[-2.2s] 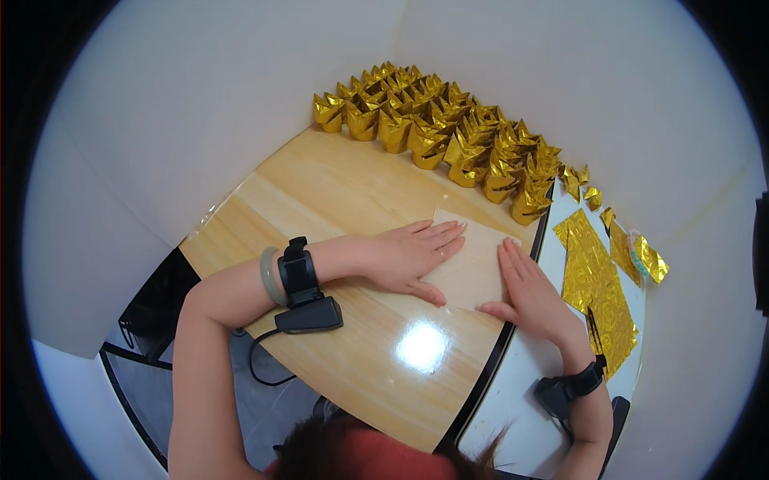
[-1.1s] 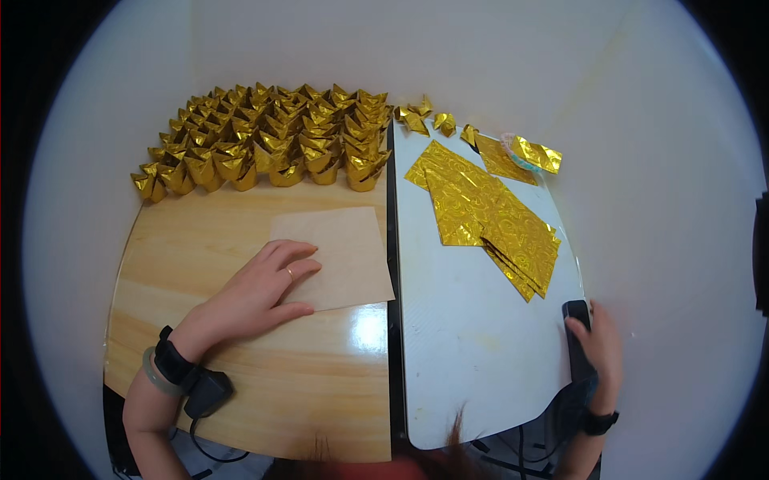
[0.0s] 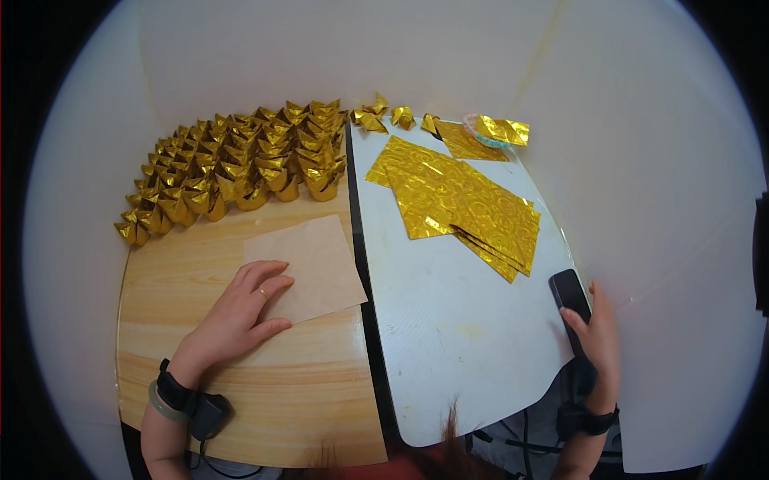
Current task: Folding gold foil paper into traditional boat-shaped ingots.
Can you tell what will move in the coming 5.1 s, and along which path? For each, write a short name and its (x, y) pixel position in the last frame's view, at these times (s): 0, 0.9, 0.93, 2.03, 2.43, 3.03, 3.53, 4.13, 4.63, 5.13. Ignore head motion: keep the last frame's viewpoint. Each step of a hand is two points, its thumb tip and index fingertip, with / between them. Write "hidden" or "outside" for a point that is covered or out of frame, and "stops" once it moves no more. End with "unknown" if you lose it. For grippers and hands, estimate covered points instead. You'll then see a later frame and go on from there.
gold foil paper sheet: (308, 269) (282, 252) (281, 251) (278, 247) (288, 245) (284, 244) (283, 247) (276, 257) (278, 262) (295, 272)
left hand: (287, 328)/(291, 282) (269, 312)/(270, 271) (269, 312)/(269, 271) (246, 280)/(246, 272) (242, 258)/(234, 229) (295, 316)/(297, 262) (280, 306)/(281, 269) (294, 320)/(303, 271) (286, 318)/(297, 280) (272, 289)/(278, 270)
right hand: (566, 312)/(598, 278) (284, 312)/(277, 243) (285, 315)/(276, 244) (313, 262)/(310, 249) (328, 243)/(325, 204) (324, 301)/(309, 235) (337, 261)/(312, 241) (319, 277)/(298, 231) (328, 315)/(297, 252) (317, 359)/(279, 305)

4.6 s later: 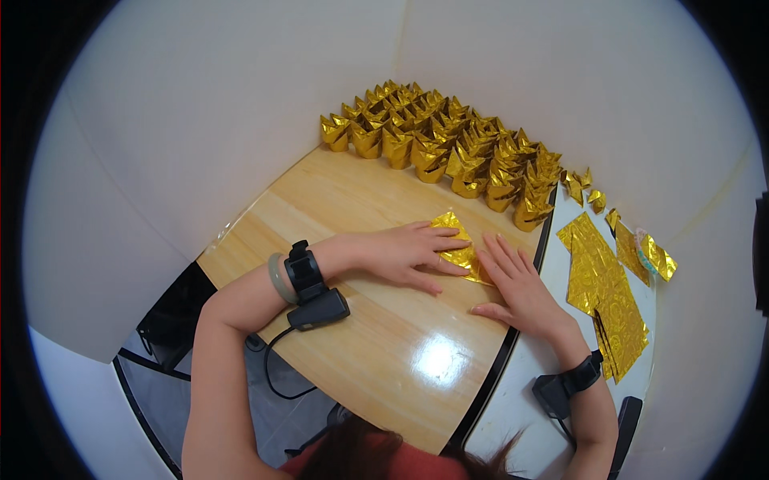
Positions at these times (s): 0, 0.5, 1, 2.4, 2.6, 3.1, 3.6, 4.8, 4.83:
gold foil paper sheet: (461, 248) (473, 265) (473, 269) (474, 268) (476, 267) (465, 269) (468, 266) (466, 291) (466, 292)
left hand: (437, 294)/(464, 272) (439, 264)/(453, 253) (439, 271)/(459, 251) (438, 279)/(463, 288) (439, 279)/(458, 287) (441, 271)/(465, 233) (441, 277)/(455, 262) (444, 307)/(462, 286) (444, 309)/(462, 286)
right hand: (471, 314)/(481, 251) (446, 342)/(445, 280) (489, 308)/(503, 255) (497, 274)/(504, 254) (501, 277)/(510, 260) (489, 285)/(498, 266) (502, 282)/(498, 269) (481, 314)/(485, 282) (479, 315)/(483, 283)

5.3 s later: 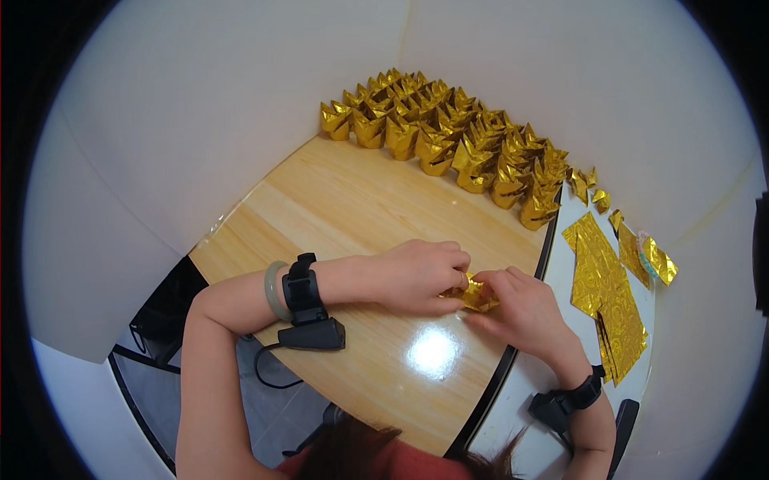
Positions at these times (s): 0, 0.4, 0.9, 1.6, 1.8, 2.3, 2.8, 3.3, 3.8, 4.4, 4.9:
gold foil paper sheet: (475, 293) (471, 279) (475, 274) (479, 276) (487, 278) (481, 290) (466, 288) (459, 279) (464, 283) (470, 281) (467, 273)
left hand: (455, 310)/(458, 290) (460, 273)/(459, 264) (454, 274)/(463, 270) (453, 278)/(460, 276) (453, 278)/(460, 277) (456, 280)/(467, 278) (468, 271)/(468, 267) (460, 266)/(451, 258) (461, 272)/(453, 264) (451, 296)/(456, 267) (451, 267)/(460, 251)
right hand: (476, 314)/(481, 284) (489, 284)/(492, 274) (487, 284)/(493, 256) (486, 343)/(504, 267) (507, 322)/(521, 268) (511, 312)/(507, 283) (494, 312)/(482, 285) (483, 330)/(473, 290) (485, 302)/(486, 279) (487, 293)/(488, 271) (495, 290)/(491, 273)

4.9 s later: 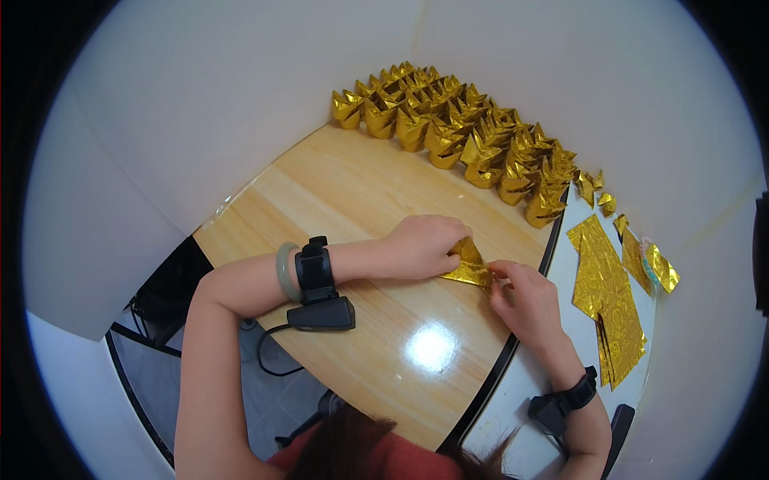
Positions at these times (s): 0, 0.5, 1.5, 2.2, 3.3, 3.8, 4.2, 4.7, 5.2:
gold foil paper sheet: (470, 266) (469, 273) (484, 270) (480, 286) (462, 285) (469, 284) stops
left hand: (454, 260)/(463, 245) (455, 272)/(463, 266) (466, 259)/(470, 254) (447, 283)/(459, 276) (450, 283)/(458, 273) (449, 283)/(460, 271) (450, 283)/(460, 268) stops
right hand: (497, 286)/(494, 267) (484, 288)/(491, 272) (496, 285)/(490, 258) (529, 291)/(520, 282) (470, 343)/(475, 281) (484, 293)/(486, 262) (488, 294)/(483, 278) (492, 292)/(491, 287) (485, 282)/(496, 264)

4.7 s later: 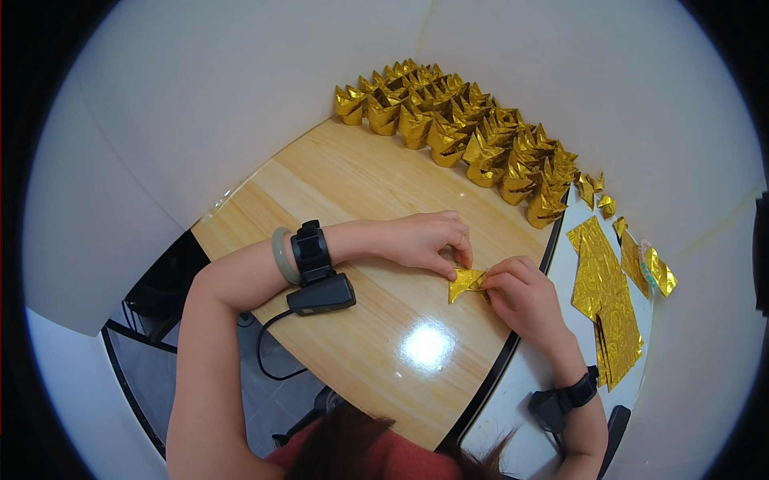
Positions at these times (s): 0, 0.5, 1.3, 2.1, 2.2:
gold foil paper sheet: (466, 282) (470, 281) (490, 256) stops
left hand: (451, 282)/(463, 268) (455, 281)/(467, 269) (485, 256)/(482, 259) (478, 256)/(486, 247) (479, 257)/(487, 250)
right hand: (493, 292)/(492, 286) (485, 281)/(497, 264) (509, 255)/(498, 268) (495, 262)/(495, 271) (496, 262)/(494, 270)

